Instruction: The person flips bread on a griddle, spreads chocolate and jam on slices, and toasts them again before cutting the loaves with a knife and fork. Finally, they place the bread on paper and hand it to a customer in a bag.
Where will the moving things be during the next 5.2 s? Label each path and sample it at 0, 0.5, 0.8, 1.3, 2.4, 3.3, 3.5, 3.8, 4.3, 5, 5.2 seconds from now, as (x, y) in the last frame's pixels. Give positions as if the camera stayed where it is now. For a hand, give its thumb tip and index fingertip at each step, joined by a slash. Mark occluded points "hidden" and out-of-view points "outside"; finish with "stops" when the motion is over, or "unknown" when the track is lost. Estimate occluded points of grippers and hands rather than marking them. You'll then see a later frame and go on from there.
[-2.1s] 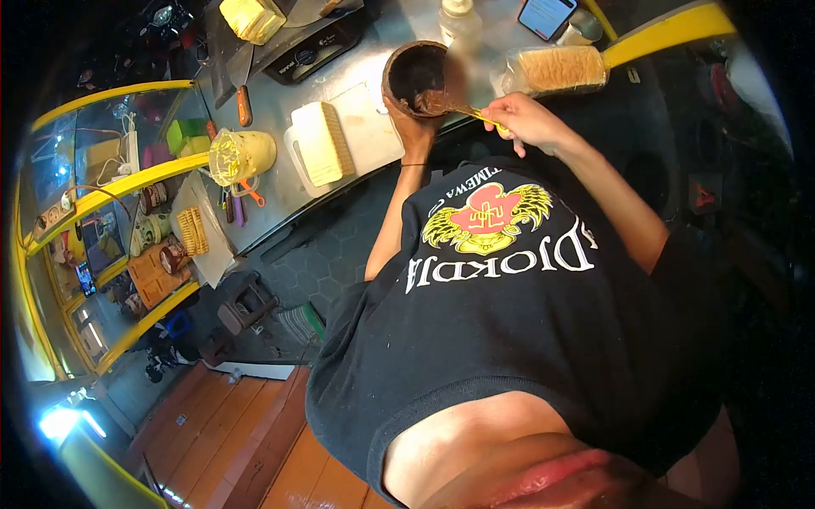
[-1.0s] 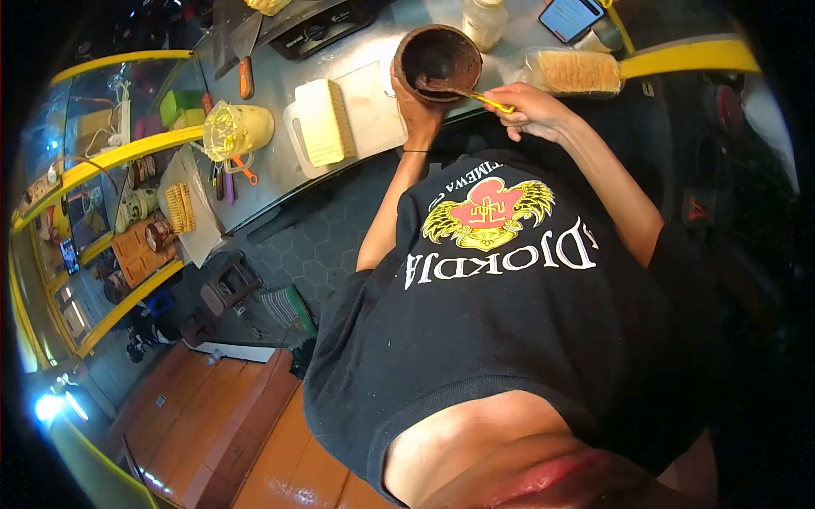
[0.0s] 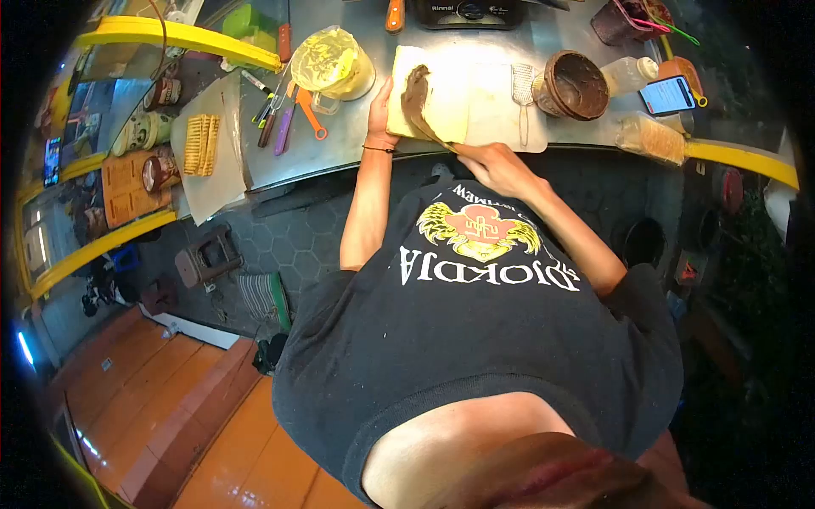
yellow chocolate-coated spatula: (433, 132) (446, 110) (453, 63) (459, 62) (453, 124) (457, 143) (475, 86) (484, 76) (474, 75) (465, 70) (451, 123)
pale sliced bread loaf: (429, 94) (433, 94) (431, 96) (431, 96) (431, 98) (433, 98) (434, 95) (446, 99) (447, 102) (430, 99) (433, 97)
left hand: (388, 76)/(411, 65) (394, 74)/(411, 60) (389, 77)/(410, 63) (390, 82)/(409, 66) (391, 82)/(416, 71) (393, 76)/(416, 68) (402, 65)/(417, 50) (427, 69)/(432, 47) (424, 71)/(434, 49) (391, 85)/(416, 76) (392, 83)/(417, 76)
right hand: (469, 152)/(461, 143) (474, 107)/(466, 107) (481, 68)/(475, 68) (489, 75)/(482, 70) (482, 133)/(472, 121) (482, 149)/(472, 136) (488, 107)/(477, 105) (490, 95)/(476, 90) (485, 88)/(471, 85) (493, 85)/(486, 74) (490, 122)/(481, 114)

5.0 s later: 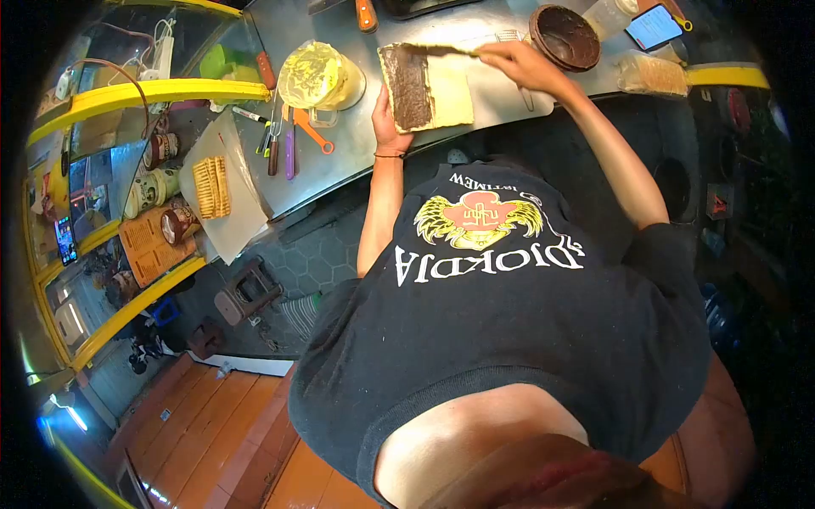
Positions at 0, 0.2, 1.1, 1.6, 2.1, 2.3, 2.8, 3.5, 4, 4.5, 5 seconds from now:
yellow chocolate-coated spatula: (451, 50) (453, 105) (474, 123) (591, 81) (586, 59) stops
pale sliced bread loaf: (425, 87) (428, 85) (427, 83) (434, 80) (446, 90) (431, 83) (457, 62) (457, 62) (457, 62) (466, 47) (442, 53)
metal scraper with orange wooden handle: (364, 11) (364, 11) (364, 11) (364, 11) (364, 11) (364, 11) (364, 11) outside outside outside outside
left hand: (382, 83)/(405, 68) (383, 81)/(406, 67) (382, 76)/(404, 64) (392, 71)/(408, 54) (436, 71)/(425, 58) (408, 71)/(417, 61) (404, 51)/(396, 34) outside outside (481, 67)/(451, 28) (406, 46)/(429, 37)
right hand: (484, 58)/(473, 49) (491, 95)/(480, 90) (519, 124)/(507, 117) (596, 99)/(594, 92) (484, 76)/(477, 80) (446, 83)/(441, 81) outside outside outside outside (514, 82)/(498, 80)

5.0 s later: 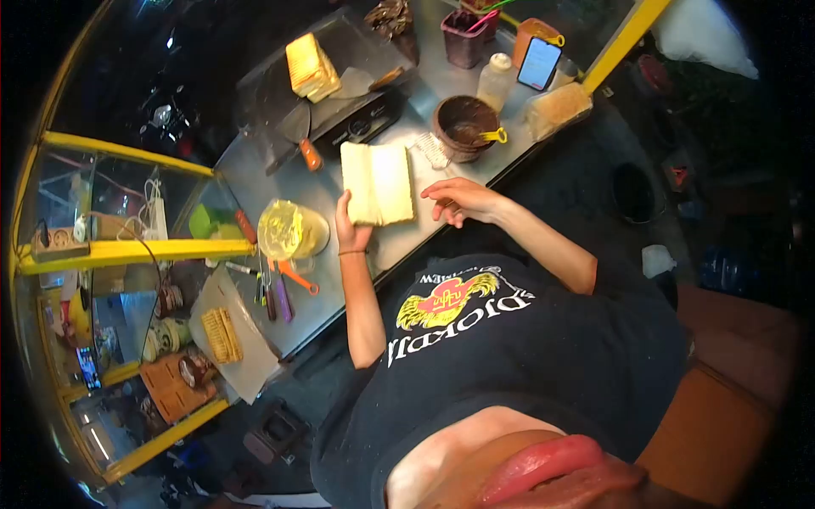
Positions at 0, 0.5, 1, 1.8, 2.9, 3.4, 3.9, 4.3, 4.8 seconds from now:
pale sliced bread loaf: (377, 183) (398, 174) (398, 167) (386, 184) (378, 195) stops
green plastic jam spatula: (498, 5) (498, 3) (488, 0) (492, 3) (384, 169) (382, 177) (391, 219) (387, 196) (397, 241)
left hand: (346, 188)/(362, 174) (415, 167)/(385, 147) (416, 165)/(395, 142) (378, 168)/(368, 164) (339, 196)/(357, 180) (348, 187)/(353, 168) stops
right hand: (434, 189)/(423, 192) outside outside outside/(487, 2) (408, 186)/(413, 190) (421, 191)/(411, 181) (426, 224)/(413, 215) (421, 201)/(412, 192) (434, 250)/(423, 241)

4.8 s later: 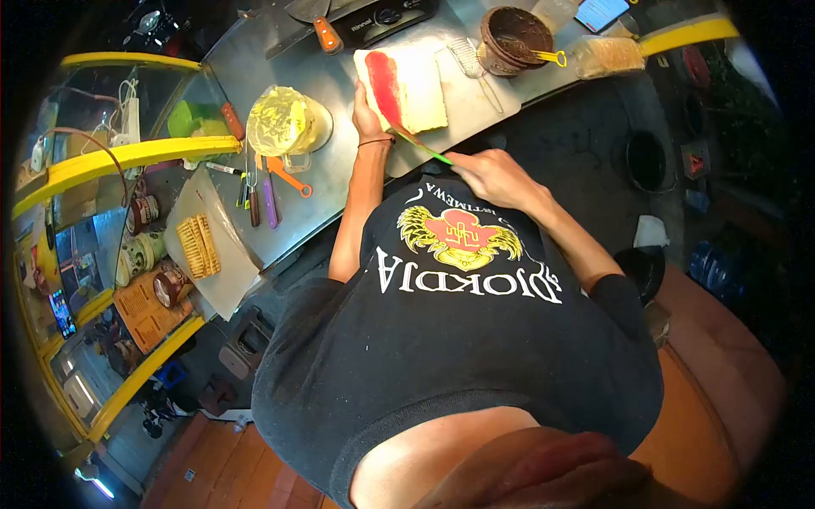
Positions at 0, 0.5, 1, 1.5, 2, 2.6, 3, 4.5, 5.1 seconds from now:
green plastic jam spatula: (420, 145) (458, 95) (459, 100) (435, 71) (403, 79) (438, 128) (432, 61) (436, 80) (440, 100)
left hand: (359, 79)/(377, 62) (359, 81)/(380, 67) (358, 76)/(378, 60) (390, 63)/(383, 44) (360, 75)/(388, 60) (358, 77)/(381, 62) (386, 64)/(392, 44) (358, 74)/(374, 59) (384, 62)/(386, 41)
right hand: (464, 162)/(452, 149) (482, 117)/(475, 105) (487, 119)/(479, 111) (459, 89)/(454, 89) (445, 103)/(441, 93) (480, 139)/(471, 132) (457, 63)/(445, 72) (471, 107)/(463, 93) (480, 128)/(473, 111)

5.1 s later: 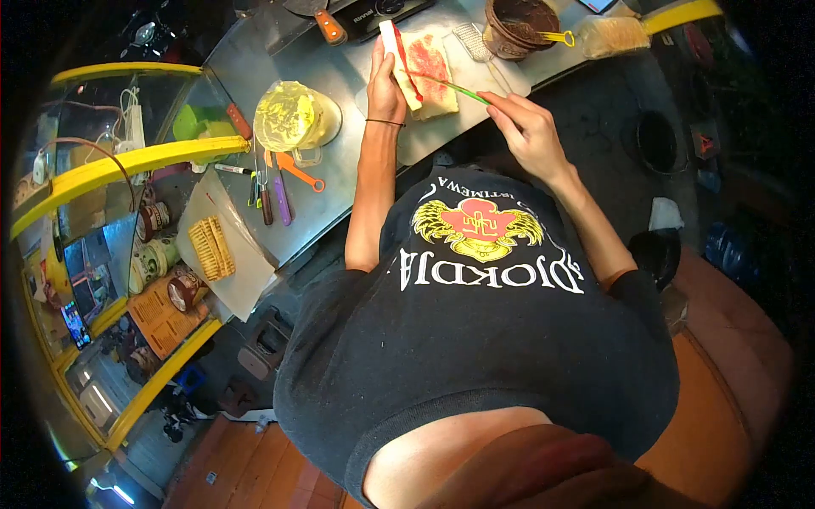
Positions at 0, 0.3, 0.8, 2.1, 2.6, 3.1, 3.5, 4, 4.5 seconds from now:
pale sliced bread loaf: (420, 73) (414, 73) (409, 77) (414, 81) (403, 82) stops
metal scraper with orange wooden handle: (323, 17) (323, 17) (323, 17) (323, 17) (323, 17) outside outside (249, 1) outside
green plastic jam spatula: (451, 85) (467, 114) (462, 96) outside outside stops
left hand: (390, 50)/(390, 30) (380, 53)/(381, 34) (365, 65)/(387, 51) (399, 71)/(388, 65) (312, 44)/(331, 45) outside/(284, 4) (241, 1)/(246, 19) (240, 11)/(252, 28) outside/(263, 16)
right hand: (495, 110)/(486, 93) (513, 120)/(502, 108) (511, 126)/(502, 108) unknown

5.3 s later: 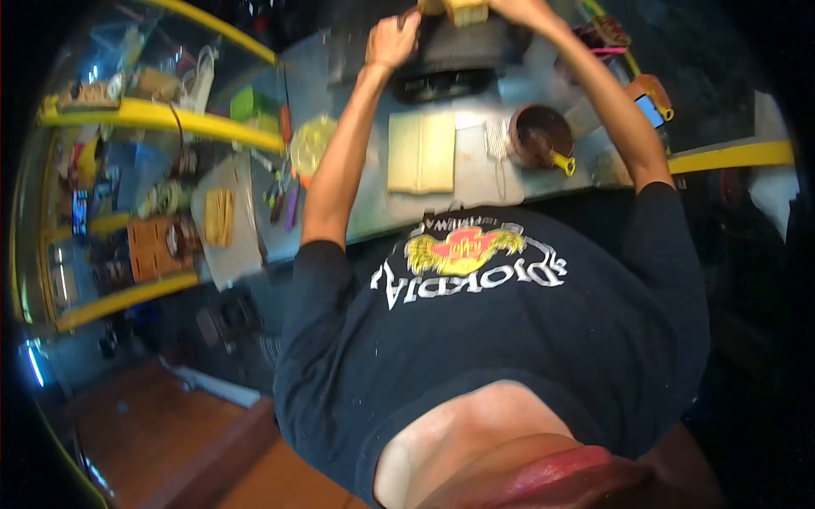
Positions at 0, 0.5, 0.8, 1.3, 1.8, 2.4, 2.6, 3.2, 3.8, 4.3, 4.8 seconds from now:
toasted yellow bread loaf: (466, 10) (449, 10) (440, 10) (440, 10) hidden hidden hidden hidden hidden hidden hidden
metal scraper with orange wooden handle: (418, 11) (377, 87) stops
metal scraper with dark brown handle: outside (503, 27) (520, 46) (520, 46) (520, 46) (520, 46) (520, 46) hidden hidden hidden hidden
yellow margarine spatula: hidden hidden hidden (303, 147) (321, 154) (411, 140) (415, 173) (416, 133) (417, 158) (451, 136) (447, 167)

